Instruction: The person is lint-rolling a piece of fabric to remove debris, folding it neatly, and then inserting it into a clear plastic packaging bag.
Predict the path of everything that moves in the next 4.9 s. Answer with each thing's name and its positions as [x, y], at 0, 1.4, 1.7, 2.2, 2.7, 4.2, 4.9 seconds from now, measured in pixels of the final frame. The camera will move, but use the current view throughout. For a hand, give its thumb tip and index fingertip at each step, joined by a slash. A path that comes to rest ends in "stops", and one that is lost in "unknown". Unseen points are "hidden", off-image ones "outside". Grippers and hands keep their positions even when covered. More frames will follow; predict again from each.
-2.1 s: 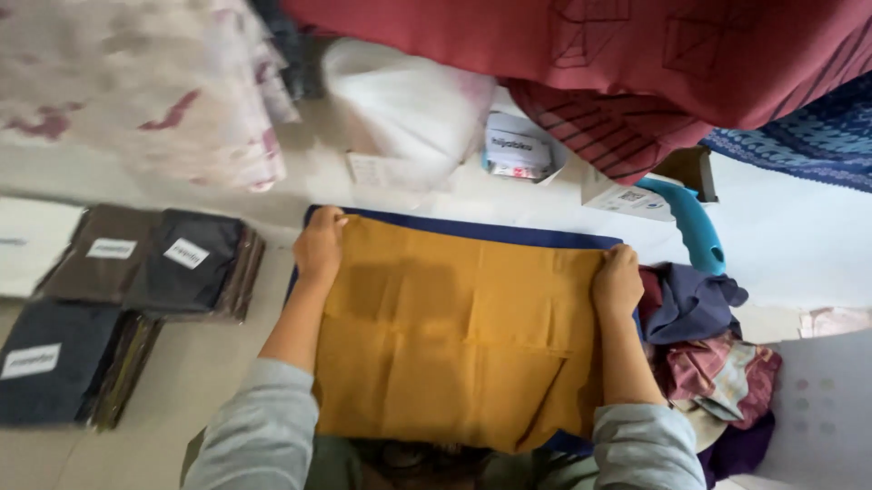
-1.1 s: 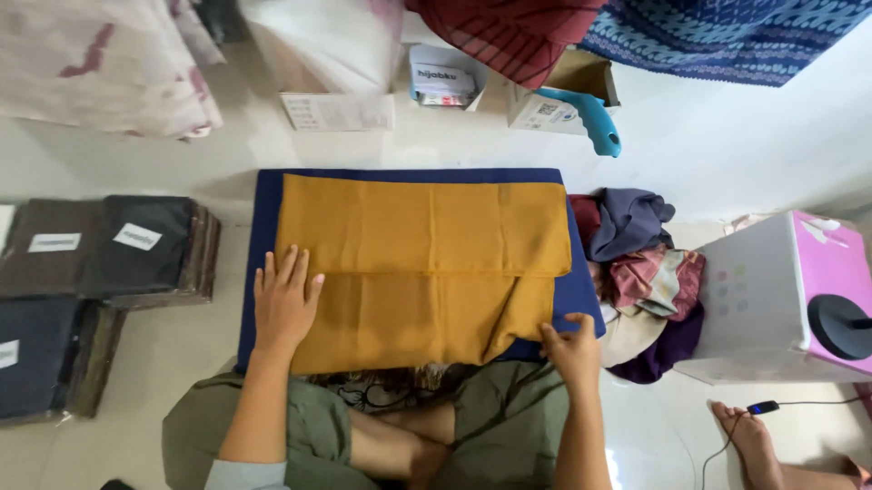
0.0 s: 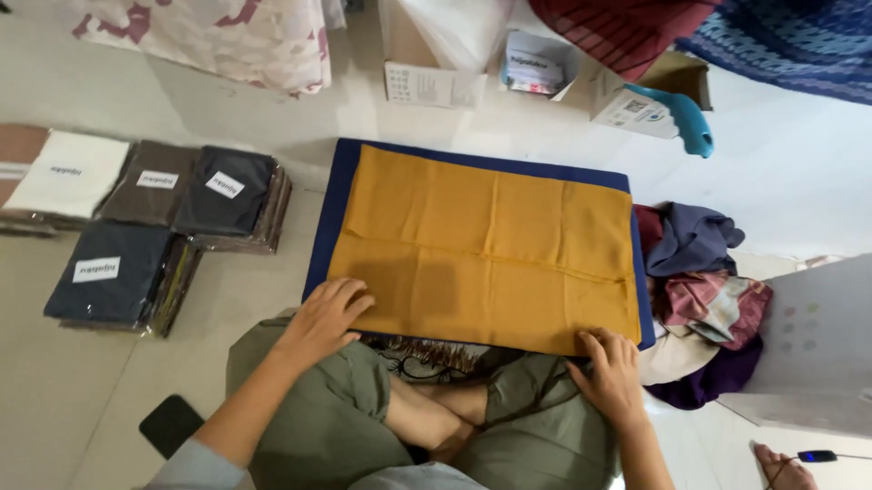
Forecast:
mustard yellow fabric: [484, 252] [492, 224] [491, 222] [483, 218] [503, 208] [494, 266] [497, 268]
left hand: [351, 330]/[369, 300] [364, 161]/[359, 160] [363, 161]/[359, 163] [365, 164]/[361, 158] [358, 155]/[351, 149] [401, 249]/[399, 224] [375, 246]/[362, 244]
right hand: [567, 361]/[582, 332] [614, 229]/[629, 210] [615, 221]/[621, 213] [621, 199]/[626, 195] [666, 207]/[667, 208] [588, 260]/[604, 240] [491, 319]/[482, 227]

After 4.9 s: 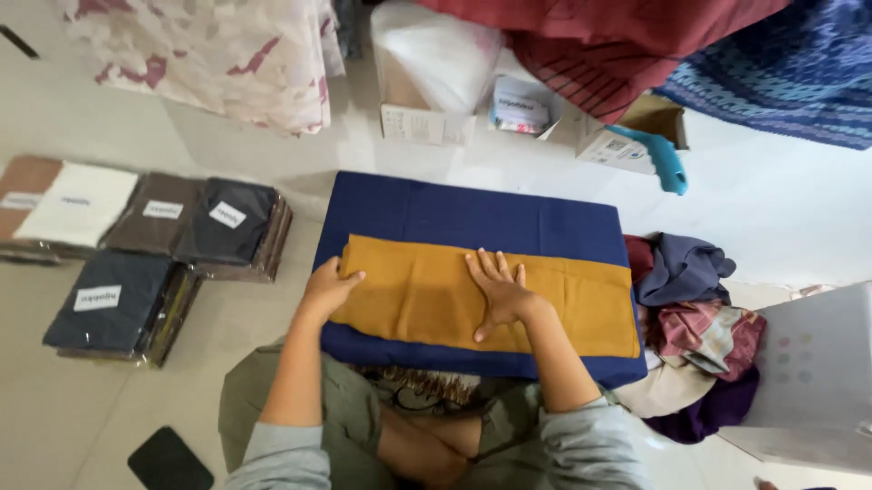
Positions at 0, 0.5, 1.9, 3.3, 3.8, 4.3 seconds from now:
mustard yellow fabric: [484, 297] [559, 306] [575, 297] [450, 294] [447, 278] [450, 277]
left hand: [364, 275]/[352, 273] [584, 243]/[572, 236] [497, 272]/[505, 267] [421, 302]/[420, 295] [417, 250]/[399, 239] [420, 249]/[405, 244]
right hand: [477, 348]/[469, 256] [583, 275]/[577, 251] [555, 326]/[555, 319] [520, 287]/[515, 281] [481, 233]/[492, 241] [463, 258]/[478, 249]

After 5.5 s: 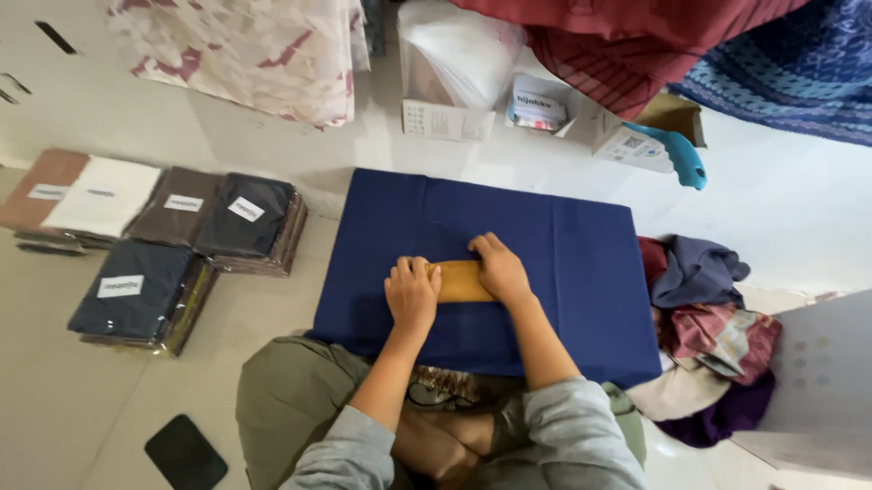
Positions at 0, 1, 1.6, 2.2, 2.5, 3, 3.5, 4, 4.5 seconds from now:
mustard yellow fabric: [459, 282] [527, 308] [524, 310] [542, 278] [544, 286] [553, 286] [562, 286] [500, 316] [500, 332]
clear plastic packaging bag: hidden hidden [391, 150] [366, 244] [370, 243] [389, 267] [418, 283] [401, 283] [403, 276]
left hand: [439, 269]/[424, 270] [427, 83]/[416, 107] [365, 168]/[372, 170] [374, 276]/[369, 280] [389, 265]/[379, 235] [397, 257]/[434, 258] [432, 265]/[435, 265] [442, 288]/[442, 283] [439, 275]/[438, 274]
right hand: [487, 265]/[474, 247] [526, 305]/[534, 272] [524, 305]/[533, 274] [537, 275]/[549, 245] [541, 280]/[552, 253] [554, 280]/[567, 255] [563, 281]/[576, 254] [496, 311]/[490, 283] [495, 326]/[484, 299]

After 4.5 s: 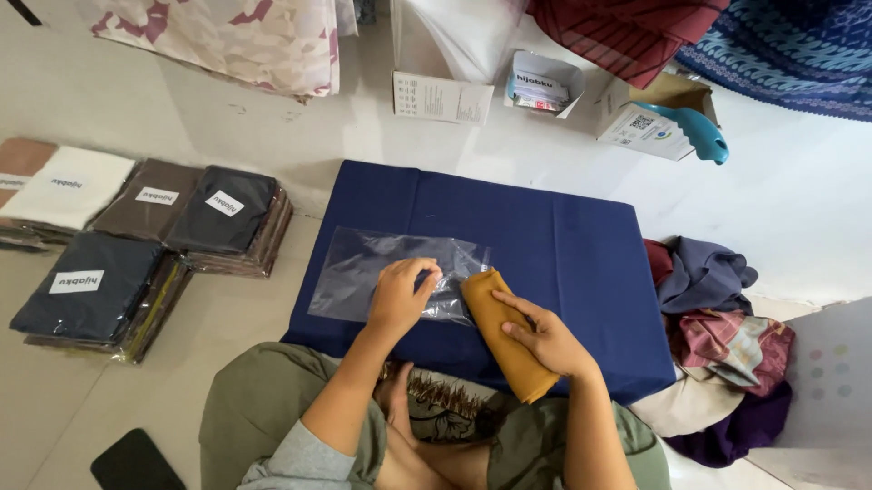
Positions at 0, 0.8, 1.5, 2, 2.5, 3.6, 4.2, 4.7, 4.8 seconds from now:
mustard yellow fabric: [508, 336] [498, 338] [502, 298] [488, 282] [488, 293] [494, 296] [449, 265] [448, 286] [444, 284]
clear plastic packaging bag: [401, 276] [435, 258] [435, 256] [436, 258] [439, 259] [430, 265] [430, 260] [431, 282] [432, 281]
left hand: [440, 275]/[439, 275] [441, 278]/[438, 267] [462, 279]/[448, 285] [424, 268]/[439, 299] [399, 257]/[417, 269] [487, 291]/[487, 260] [493, 292]/[492, 255] [475, 286]/[467, 250] [477, 288]/[467, 251]
right hand: [502, 330]/[490, 300] [498, 326]/[485, 290] [506, 302]/[487, 246] [493, 327]/[502, 259] [493, 306]/[481, 283] [499, 344]/[483, 309] [465, 310]/[463, 270] [480, 328]/[467, 309] [471, 325]/[460, 308]

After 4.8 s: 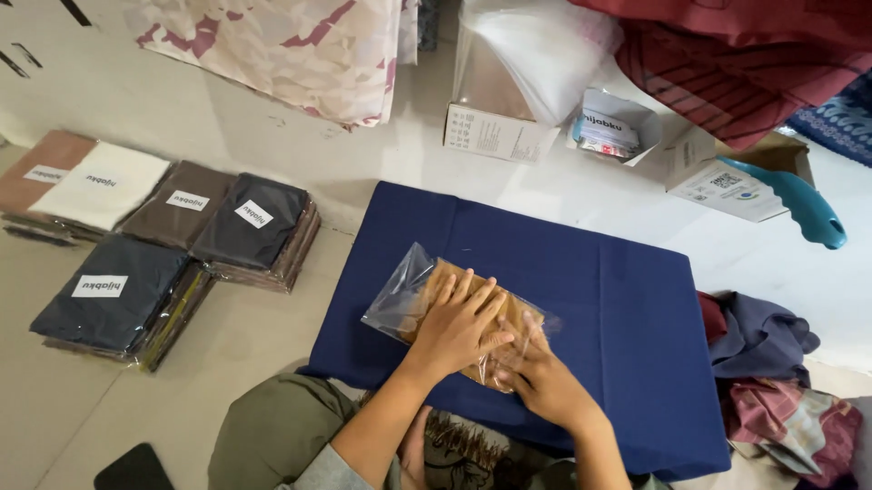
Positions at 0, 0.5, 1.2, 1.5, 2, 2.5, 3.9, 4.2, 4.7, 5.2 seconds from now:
mustard yellow fabric: [473, 324] [453, 314] [426, 301] [446, 314] [450, 319] [453, 317] [474, 322] stops
clear plastic packaging bag: [459, 318] [456, 321] [447, 313] [467, 322] [462, 325] [460, 326] [498, 328] stops
white hijabku label card: hidden hidden hidden hidden hidden hidden hidden hidden [645, 190] [610, 334]
left hand: [510, 336]/[503, 292] [506, 338]/[498, 291] [499, 331]/[497, 284] [453, 306]/[444, 274] [452, 311]/[441, 276] [443, 288]/[441, 262] [404, 281]/[404, 261] [382, 268]/[386, 253] [371, 264]/[374, 253] [388, 275]/[389, 264]
right hand: [500, 376]/[489, 354] [500, 379]/[488, 346] [481, 375]/[470, 358] [532, 389]/[521, 365] [505, 373]/[508, 383] [547, 332]/[561, 327] [615, 162]/[620, 139] [613, 147]/[624, 152] [640, 195]/[647, 213] [615, 345]/[616, 329]

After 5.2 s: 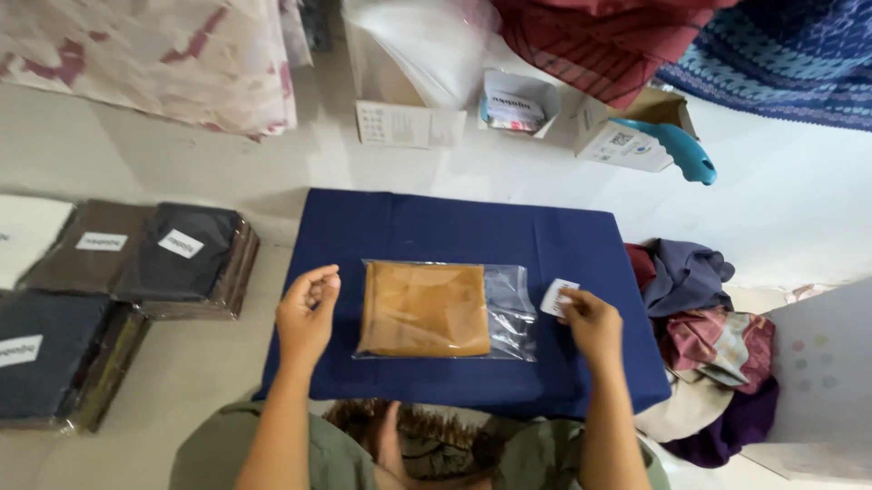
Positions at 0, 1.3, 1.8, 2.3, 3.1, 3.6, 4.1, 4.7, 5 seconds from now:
mustard yellow fabric: [424, 310] [423, 308] [422, 307] [426, 308] [427, 310] [428, 311] [427, 306] [454, 292] [481, 285]
clear plastic packaging bag: [446, 310] [445, 308] [442, 307] [446, 307] [452, 309] [454, 310] [451, 306] [474, 283] [506, 269]
white hijabku label card: [559, 297] [484, 288] [474, 297] [464, 302] [443, 302] [432, 305] [429, 304] [450, 287] [472, 295]
left hand: [333, 280]/[333, 268] [470, 340]/[464, 318] [473, 346]/[471, 314] [475, 351]/[475, 318] [444, 322]/[431, 279] [444, 323]/[440, 286] [439, 314]/[433, 285] [496, 245]/[493, 242] [493, 240]/[487, 230]
right hand: [564, 306]/[563, 291] [489, 295]/[501, 286] [475, 305]/[490, 294] [478, 311]/[481, 302] [469, 311]/[454, 295] [491, 313]/[469, 295] [520, 316]/[535, 284] [545, 314]/[556, 272] [559, 266]/[564, 258]

